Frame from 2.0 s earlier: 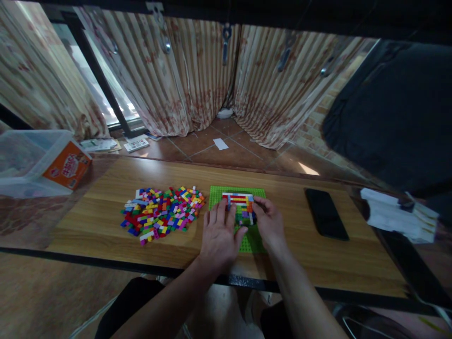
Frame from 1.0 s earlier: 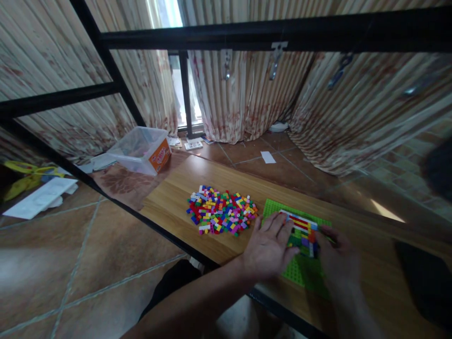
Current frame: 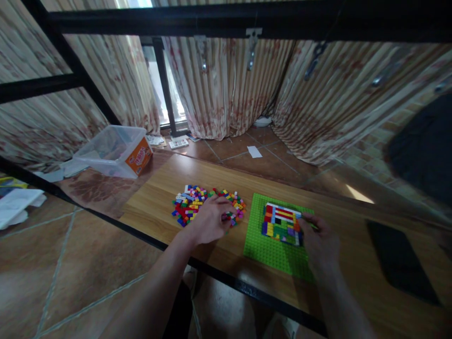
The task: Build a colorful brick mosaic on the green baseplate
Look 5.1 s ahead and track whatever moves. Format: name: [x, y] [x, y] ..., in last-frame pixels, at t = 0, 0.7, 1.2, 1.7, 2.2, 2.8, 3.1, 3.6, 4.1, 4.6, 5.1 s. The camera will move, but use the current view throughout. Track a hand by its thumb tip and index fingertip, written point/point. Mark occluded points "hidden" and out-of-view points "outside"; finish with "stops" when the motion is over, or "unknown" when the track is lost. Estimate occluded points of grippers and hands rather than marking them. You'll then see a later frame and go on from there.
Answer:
dark maroon brick: [225, 217] [265, 220] [273, 222] [276, 224] [272, 223] [272, 223] [273, 222] [274, 222] [272, 219] stops
small green brick: [314, 226] [314, 223] [325, 227] [320, 225] [318, 225] hidden hidden hidden hidden hidden hidden
left hand: [228, 221]/[238, 218] [262, 221]/[267, 225] [271, 224]/[274, 226] [274, 227]/[275, 223] [269, 227]/[278, 221] [270, 228]/[278, 221] [269, 227]/[277, 218] [271, 226]/[277, 214] [272, 220]/[272, 210] [273, 221]/[272, 208] [264, 210]/[267, 203]
right hand: [299, 219]/[301, 215] [303, 216]/[301, 213] [313, 219]/[308, 215] [311, 219]/[305, 215] [309, 220]/[301, 217] [304, 220]/[298, 218] [304, 220]/[297, 217] [304, 221]/[297, 219] [303, 221]/[296, 218] [301, 221]/[295, 218] [320, 218]/[314, 215]

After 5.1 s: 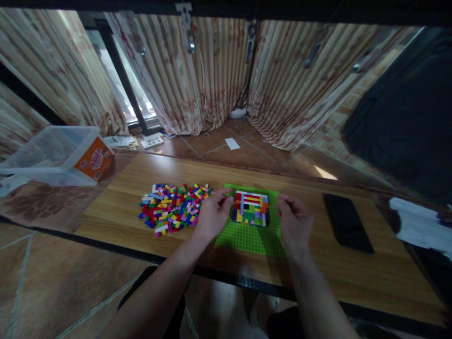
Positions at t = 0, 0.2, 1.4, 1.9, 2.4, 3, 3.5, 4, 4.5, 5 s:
small pink brick: hidden hidden hidden hidden [205, 205] [211, 207] [218, 203] [228, 203] stops
dark purple brick: hidden hidden hidden hidden [199, 200] [208, 202] [213, 199] [224, 198] [223, 199] [225, 202]
left hand: [232, 198]/[234, 191] [218, 186]/[218, 180] [161, 174]/[163, 174] [193, 192]/[198, 190] [205, 204]/[210, 205] [212, 206]/[214, 209] [220, 203]/[219, 205] [233, 204]/[230, 206] [231, 203]/[228, 205] [232, 206]/[231, 208]
right hand: [280, 197]/[277, 195] [274, 198]/[269, 195] [190, 227]/[187, 216] [200, 215]/[195, 209] [214, 200]/[212, 197] [215, 202]/[213, 206] [279, 200]/[276, 202] [272, 205]/[268, 207] [268, 201]/[267, 202] [267, 202]/[268, 202]

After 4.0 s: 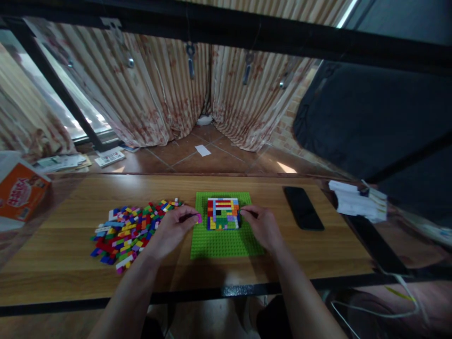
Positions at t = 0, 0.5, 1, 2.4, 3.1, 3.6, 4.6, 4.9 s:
small pink brick: [199, 218] [198, 218] [201, 221] [210, 216] [249, 209] [238, 220] [235, 217] [236, 217]
dark purple brick: [194, 214] [193, 215] [196, 217] [204, 217] [198, 213] [201, 214] stops
left hand: [203, 218]/[202, 220] [201, 218]/[200, 220] [203, 220]/[203, 222] [212, 221]/[212, 218] [204, 215]/[202, 219] [206, 217]/[205, 221] stops
right hand: [242, 211]/[238, 212] [237, 208]/[238, 208] [236, 209]/[238, 208] [210, 218]/[209, 226] [247, 208]/[250, 218] [239, 219]/[237, 223] [233, 215]/[238, 216] [233, 216]/[239, 217]

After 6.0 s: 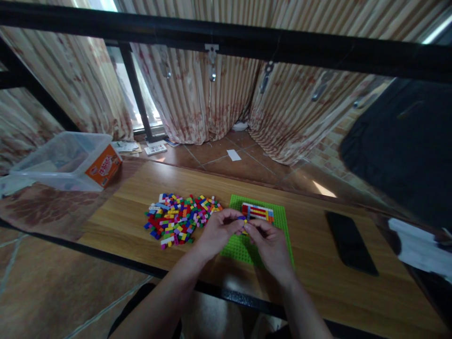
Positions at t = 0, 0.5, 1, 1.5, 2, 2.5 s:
small yellow brick: [246, 222] [256, 223] [279, 224] [274, 225] [277, 225] [273, 223]
right hand: [245, 225]/[243, 228] [259, 224]/[255, 230] [278, 224]/[277, 227] [273, 225]/[273, 226] [278, 220]/[277, 230] [272, 219]/[271, 228]

